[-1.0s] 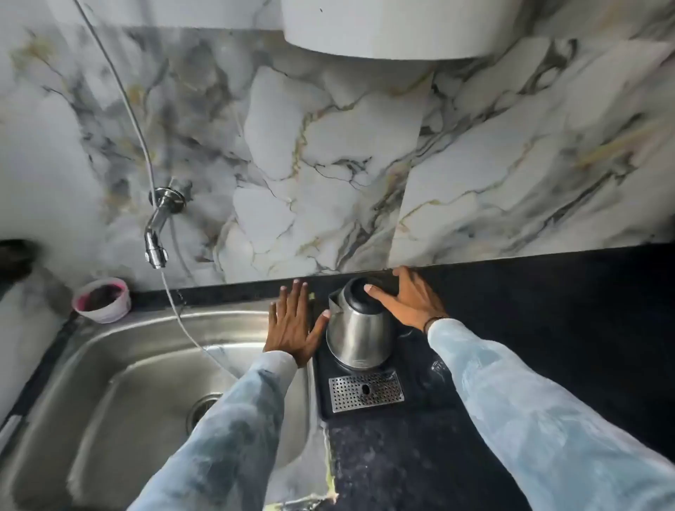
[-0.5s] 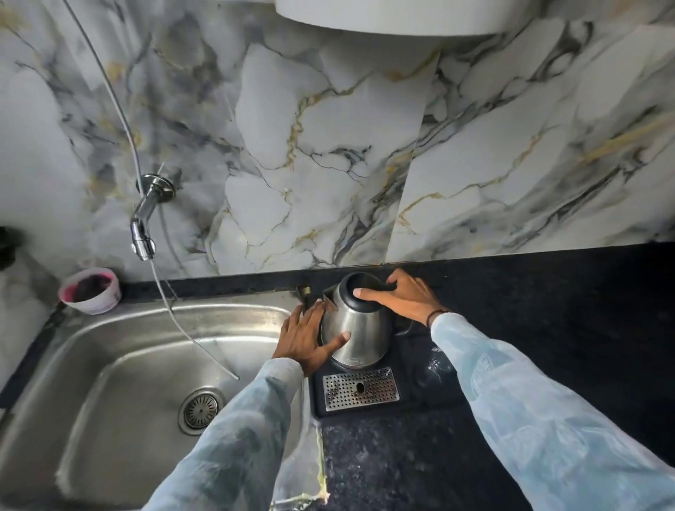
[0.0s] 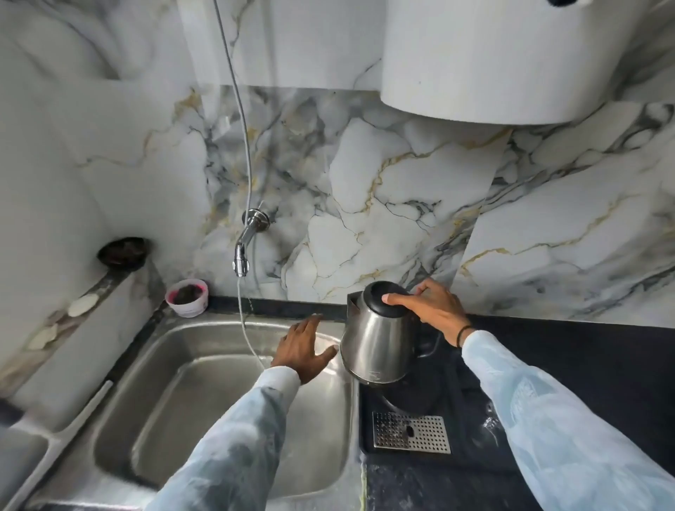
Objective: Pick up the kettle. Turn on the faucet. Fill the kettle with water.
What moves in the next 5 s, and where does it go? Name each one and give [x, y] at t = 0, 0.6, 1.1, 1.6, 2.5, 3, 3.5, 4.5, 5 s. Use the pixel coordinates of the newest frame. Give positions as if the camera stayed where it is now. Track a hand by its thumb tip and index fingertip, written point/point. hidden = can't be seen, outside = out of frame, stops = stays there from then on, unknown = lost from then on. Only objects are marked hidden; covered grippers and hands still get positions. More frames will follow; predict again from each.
stainless steel electric kettle: [380, 335] [275, 337] [269, 333] [264, 335] [263, 342] [256, 338] [247, 325] [242, 318] [239, 319]
left hand: [334, 346]/[318, 314] [188, 311]/[193, 310] [212, 274]/[212, 269] [209, 261]/[209, 257] [189, 287]/[199, 280] [220, 271]/[219, 266] [247, 259]/[231, 263] [220, 244]/[213, 234] [181, 243]/[164, 211]
right hand: [381, 296]/[410, 301] [265, 287]/[318, 290] [270, 292]/[306, 292] [249, 296]/[300, 290] [253, 287]/[292, 295] [282, 278]/[291, 295] [274, 271]/[280, 283] [271, 263]/[275, 280] [269, 262]/[276, 277]

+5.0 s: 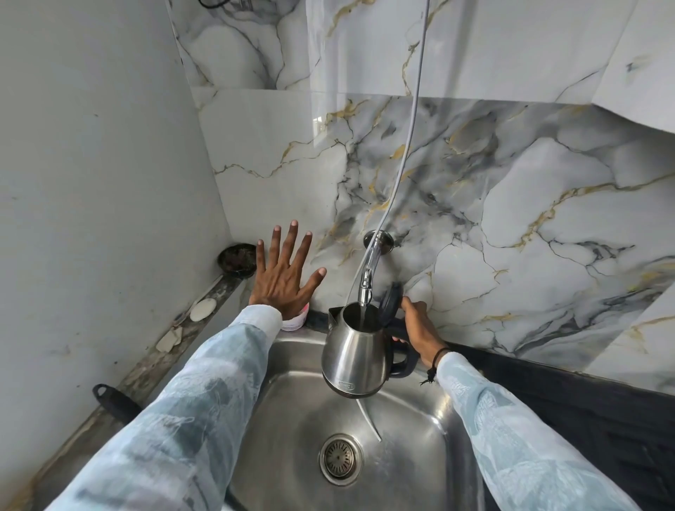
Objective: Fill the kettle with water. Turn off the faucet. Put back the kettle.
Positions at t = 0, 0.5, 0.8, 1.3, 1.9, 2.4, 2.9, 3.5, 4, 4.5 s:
stainless steel electric kettle: [358, 353] [358, 353] [359, 355] [361, 355] [362, 356] [373, 375] [443, 407] [594, 454] [604, 464] [604, 470]
left hand: [320, 269]/[306, 232] [329, 275]/[312, 242] [337, 279]/[319, 250] [367, 296]/[360, 293] [360, 291]/[346, 295] [337, 311]/[329, 336] [430, 362]/[418, 366] [581, 406]/[562, 413] [605, 421]/[566, 431] [599, 423]/[566, 436]
right hand: [400, 297]/[401, 312] [401, 295]/[401, 312] [402, 298]/[403, 314] [403, 299]/[403, 313] [397, 302]/[403, 318] [388, 330]/[420, 327] [472, 341]/[500, 350] [652, 390]/[653, 408] [648, 416]/[647, 418] [624, 422]/[618, 406]

